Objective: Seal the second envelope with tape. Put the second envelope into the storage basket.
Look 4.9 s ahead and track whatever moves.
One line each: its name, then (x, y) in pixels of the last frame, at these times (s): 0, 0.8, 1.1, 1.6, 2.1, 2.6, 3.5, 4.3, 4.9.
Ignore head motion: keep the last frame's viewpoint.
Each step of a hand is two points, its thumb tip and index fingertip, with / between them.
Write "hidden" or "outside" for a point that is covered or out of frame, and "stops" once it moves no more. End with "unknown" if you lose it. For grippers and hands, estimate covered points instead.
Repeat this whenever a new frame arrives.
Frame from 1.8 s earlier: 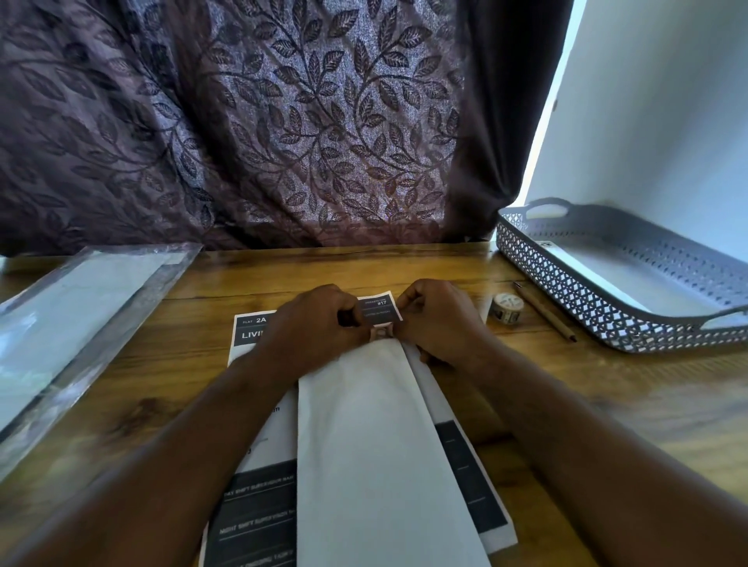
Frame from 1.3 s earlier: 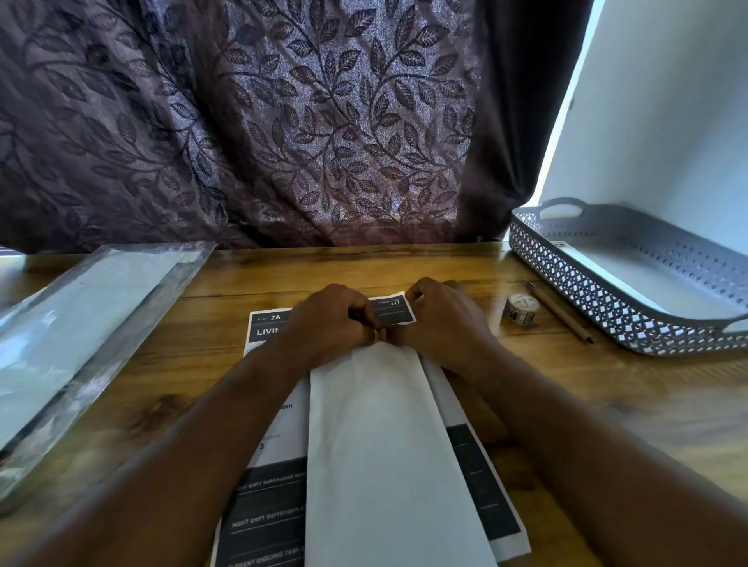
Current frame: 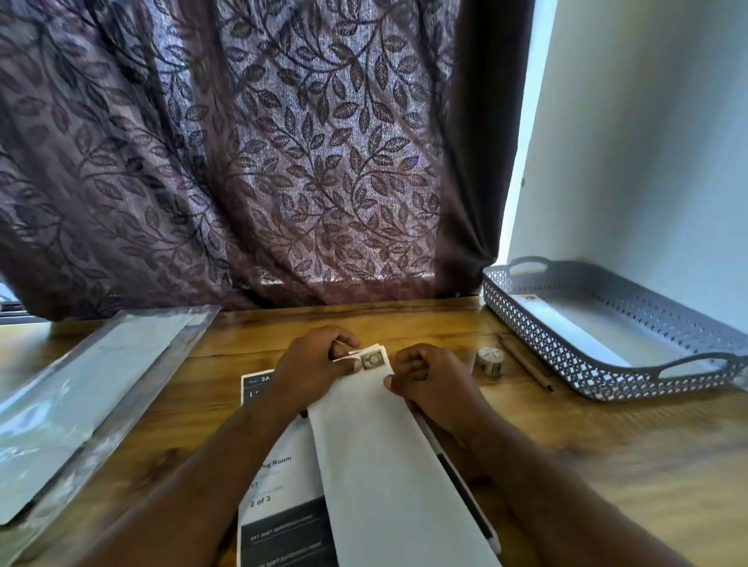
white envelope with patterned tape: (383, 456) (384, 406) (377, 389) (513, 301) (586, 309) (565, 329) stops
printed WS 17 paper sheet: (304, 462) (304, 462) (304, 462) (304, 462) (304, 462) (304, 462) (304, 462) (311, 450) (313, 442)
left hand: (359, 363)/(358, 346) (360, 389)/(359, 373) (357, 378)/(353, 361) (453, 386)/(461, 382) (580, 400)/(569, 383) (575, 408)/(571, 382) (510, 377)/(521, 351) (270, 376)/(246, 371) (255, 365)/(245, 329)
right hand: (383, 382)/(394, 367) (412, 366)/(416, 381) (447, 428)/(448, 428) (614, 344)/(612, 347) (687, 319)/(670, 323) (637, 334)/(640, 339) (543, 350)/(534, 341) (351, 420)/(360, 381) (376, 390)/(382, 371)

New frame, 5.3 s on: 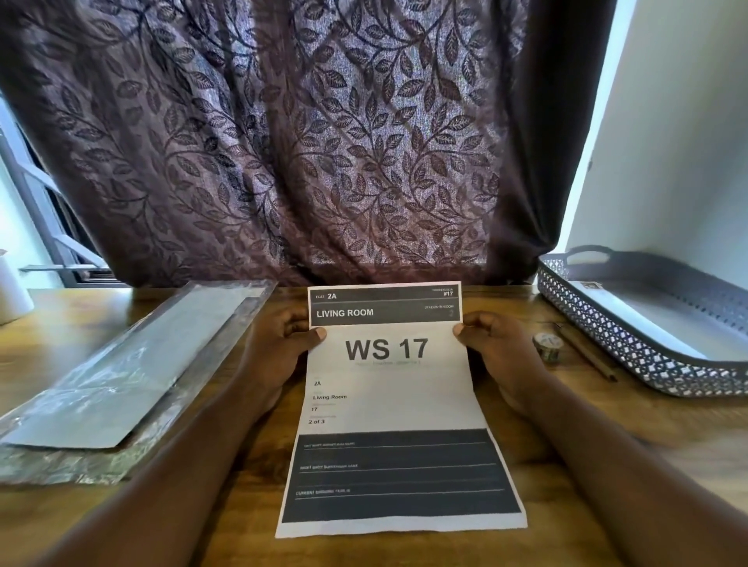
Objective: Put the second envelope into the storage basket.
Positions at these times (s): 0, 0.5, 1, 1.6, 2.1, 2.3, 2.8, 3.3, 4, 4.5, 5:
printed WS 17 paper sheet: (393, 400) (402, 399) (409, 421) (415, 430) (409, 427) (406, 429) (382, 420) (349, 432) (388, 405) (394, 401) (405, 376)
left hand: (324, 331)/(325, 319) (326, 331)/(329, 321) (315, 322)/(330, 332) (364, 337)/(365, 337) (353, 337)/(354, 338) (350, 338)/(352, 341) (358, 332)/(351, 315) (377, 339)/(383, 337) (321, 323)/(320, 326) (319, 318)/(321, 322) (337, 337)/(341, 326)
right hand: (458, 327)/(447, 328) (465, 327)/(458, 322) (459, 333)/(456, 330) (408, 337)/(404, 336) (436, 335)/(437, 345) (439, 340)/(444, 350) (442, 334)/(440, 340) (415, 345)/(410, 341) (455, 329)/(452, 327) (448, 352)/(444, 327) (464, 340)/(455, 324)

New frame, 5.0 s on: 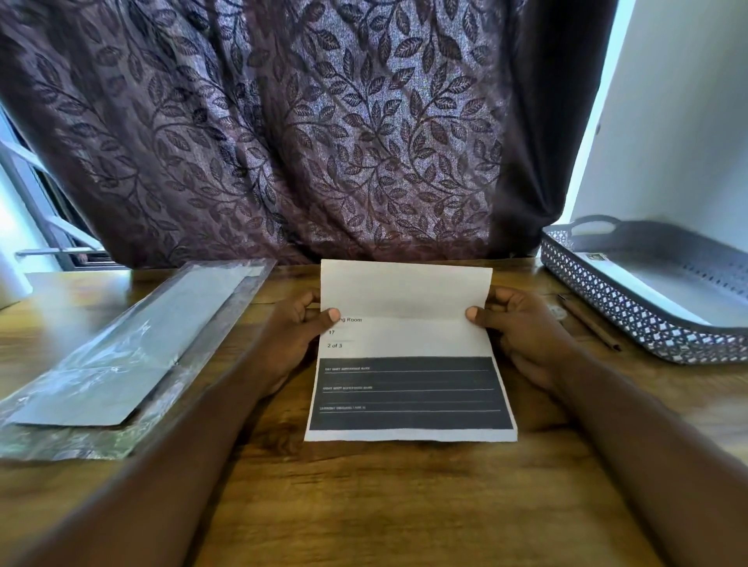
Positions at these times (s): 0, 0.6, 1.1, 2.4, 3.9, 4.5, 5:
printed WS 17 paper sheet: (407, 351) (412, 365) (409, 370) (389, 373) (399, 361) (393, 337) (384, 301)
left hand: (338, 312)/(342, 301) (337, 312)/(342, 317) (352, 320)/(356, 323) (338, 317)/(343, 316) (331, 312)/(320, 326) (332, 312)/(342, 298) (317, 305)/(332, 289)
right hand: (467, 313)/(457, 297) (468, 313)/(456, 315) (446, 311)/(444, 297) (458, 327)/(451, 326) (458, 306)/(458, 307) (482, 287)/(475, 283) (439, 329)/(450, 267)

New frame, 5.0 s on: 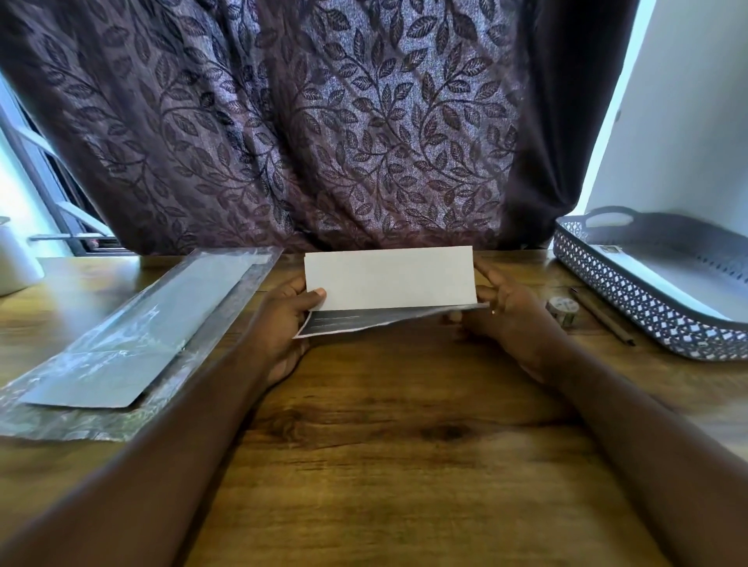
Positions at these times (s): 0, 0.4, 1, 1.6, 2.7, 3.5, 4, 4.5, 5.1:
printed WS 17 paper sheet: (392, 290) (402, 286) (451, 268) (430, 270) (332, 271) (366, 277) (383, 282) (397, 283) (408, 316)
left hand: (324, 293)/(339, 278) (330, 271)/(348, 272) (388, 291)/(388, 268) (374, 289)/(371, 267) (416, 295)/(422, 313) (315, 260)/(321, 254) (327, 276)/(332, 267) (326, 272)/(340, 277) (345, 301)/(335, 275)
right hand: (447, 319)/(459, 257) (467, 294)/(464, 273) (413, 293)/(397, 284) (457, 270)/(441, 263) (405, 302)/(390, 317) (433, 303)/(419, 308) (454, 298)/(438, 307) (473, 288)/(453, 286) (474, 308)/(476, 282)

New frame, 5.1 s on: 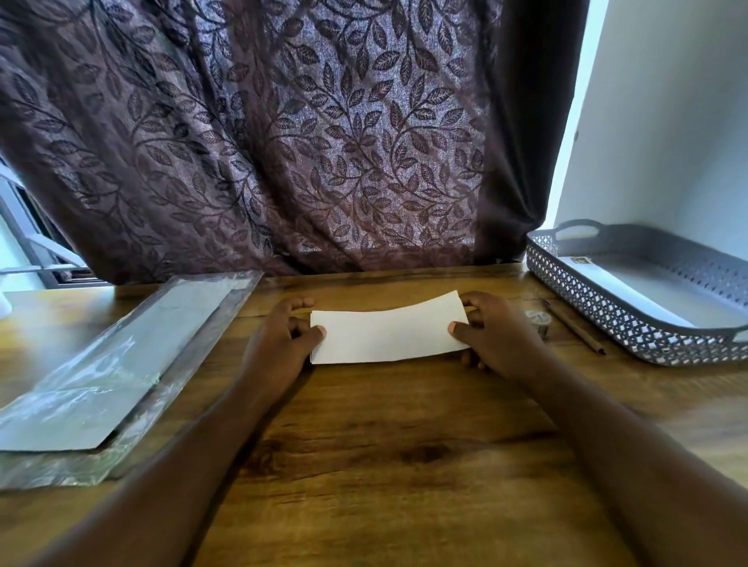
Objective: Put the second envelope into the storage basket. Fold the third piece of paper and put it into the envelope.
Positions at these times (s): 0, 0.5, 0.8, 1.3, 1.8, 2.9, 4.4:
printed WS 17 paper sheet: (389, 334) (390, 347) (385, 347) (405, 342) stops
white envelope with yellow flap strip: (126, 357) (126, 357) (126, 357) (126, 357) (126, 357) (26, 384) (15, 308)
left hand: (324, 324)/(314, 299) (322, 330)/(315, 310) (316, 336)/(319, 320) (112, 401)/(145, 379) outside outside outside
right hand: (451, 325)/(452, 299) (444, 337)/(453, 296) (428, 332)/(425, 310) (249, 386)/(243, 367) (28, 477)/(9, 451) outside (28, 317)/outside

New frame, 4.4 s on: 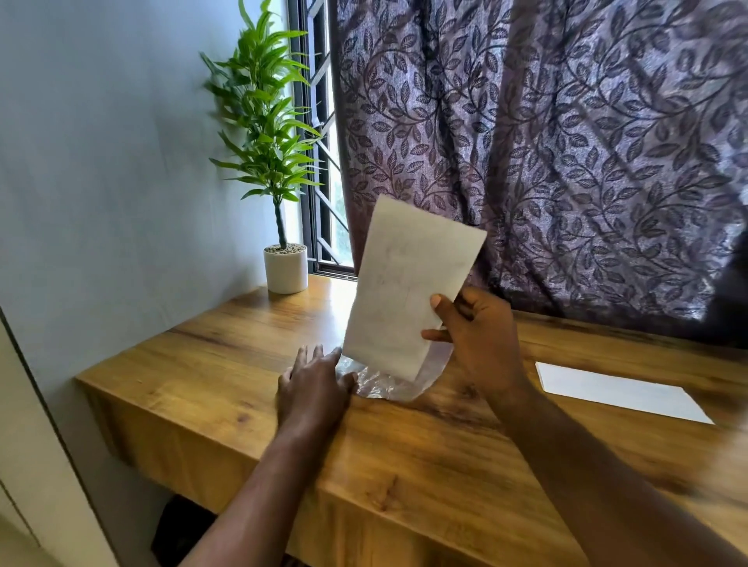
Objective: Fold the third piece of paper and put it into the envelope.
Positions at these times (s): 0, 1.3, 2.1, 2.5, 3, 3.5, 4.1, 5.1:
white envelope with yellow flap strip: (407, 290) (582, 394) (571, 395) (574, 392) (575, 386) (553, 379) (559, 381) (575, 402)
left hand: (352, 368)/(339, 340) (534, 356)/(536, 344) (518, 346)/(527, 342) (527, 338)/(539, 336) (522, 331)/(538, 330) (500, 320)/(507, 315) (502, 323)/(502, 316) (566, 344)/(552, 341)
right hand: (437, 298)/(432, 290) (681, 369)/(700, 355) (678, 386)/(665, 368) (681, 385)/(672, 377) (696, 369)/(693, 383) (678, 411)/(659, 379) (681, 423)/(664, 381) (688, 378)/(685, 374)

